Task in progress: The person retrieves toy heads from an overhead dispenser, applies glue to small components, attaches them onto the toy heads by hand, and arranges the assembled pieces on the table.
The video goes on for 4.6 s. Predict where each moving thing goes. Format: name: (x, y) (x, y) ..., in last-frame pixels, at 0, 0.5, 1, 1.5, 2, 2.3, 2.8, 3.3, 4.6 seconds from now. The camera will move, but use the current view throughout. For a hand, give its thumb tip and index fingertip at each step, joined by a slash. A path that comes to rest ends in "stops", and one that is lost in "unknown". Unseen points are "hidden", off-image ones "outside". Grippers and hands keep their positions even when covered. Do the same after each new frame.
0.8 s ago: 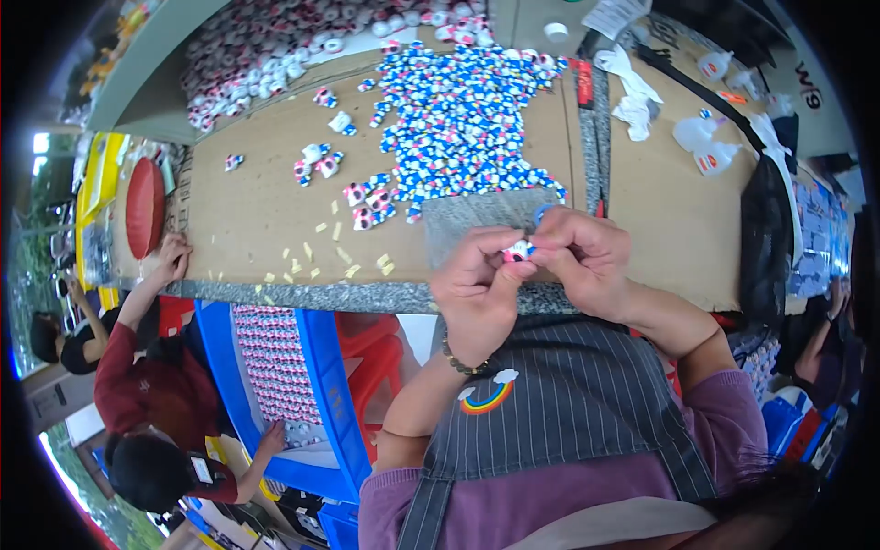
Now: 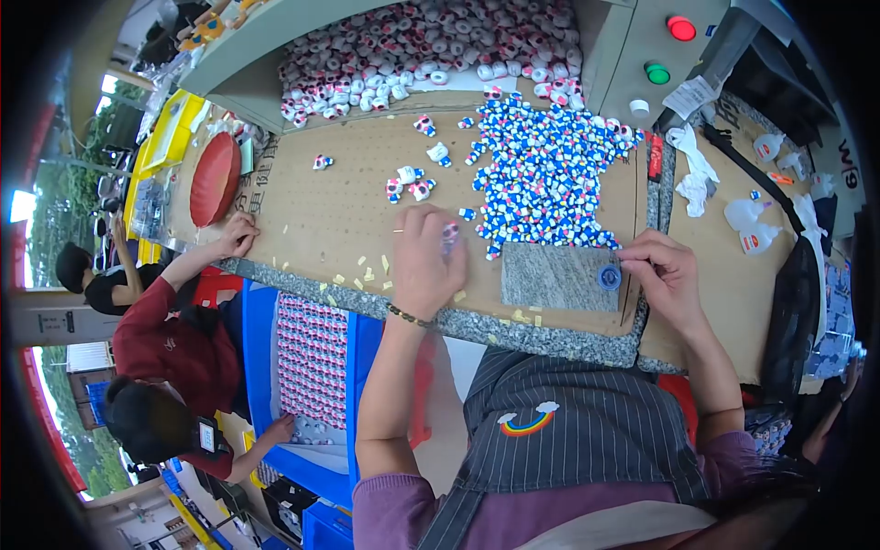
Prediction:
small bunch of assembled toy figures: (410, 184) (416, 185) (329, 184) stops
pair of assembled toy figures: (432, 140) (432, 140) (435, 146) (388, 158) (348, 170) stops
bunch of white and pink toy heads: (440, 69) (440, 69) (440, 69) (440, 69) (440, 69) (419, 71) (438, 80) (472, 143) (478, 171)
left hand: (457, 238)/(450, 220) (419, 189)/(405, 164) (442, 146)/(438, 122) (358, 154)/(357, 138) (470, 98)/(452, 82) (396, 76)/(361, 82) (411, 70)/(402, 65) (466, 176)/(454, 153) (495, 257)/(482, 237)
right hand: (631, 263)/(622, 257) (639, 261)/(632, 254) (653, 240)/(650, 236) (643, 164)/(637, 139) (634, 155)/(634, 131) (557, 119)/(545, 87) (458, 77)/(444, 57) (551, 147)/(508, 134) (758, 255)/(779, 253)

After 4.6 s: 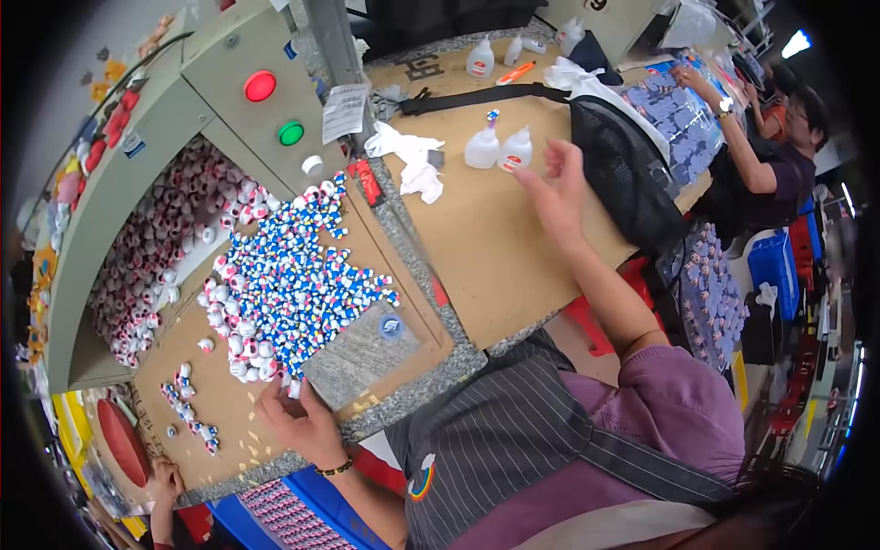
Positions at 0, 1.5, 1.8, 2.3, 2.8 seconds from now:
translucent plastic glue bottle: (483, 147) (411, 310) (420, 306) (505, 133) (478, 145)
single white and pink toy head: (294, 389) (293, 387) (293, 387) (275, 400) (318, 379)
left hand: (300, 385)/(279, 379) (298, 384)/(274, 376) (298, 383)/(273, 375) (280, 399)/(263, 390) (324, 390)/(303, 369)
right hand: (523, 170)/(544, 147) (444, 300)/(432, 292) (442, 303)/(427, 288) (497, 141)/(500, 131) (399, 278)/(388, 274)

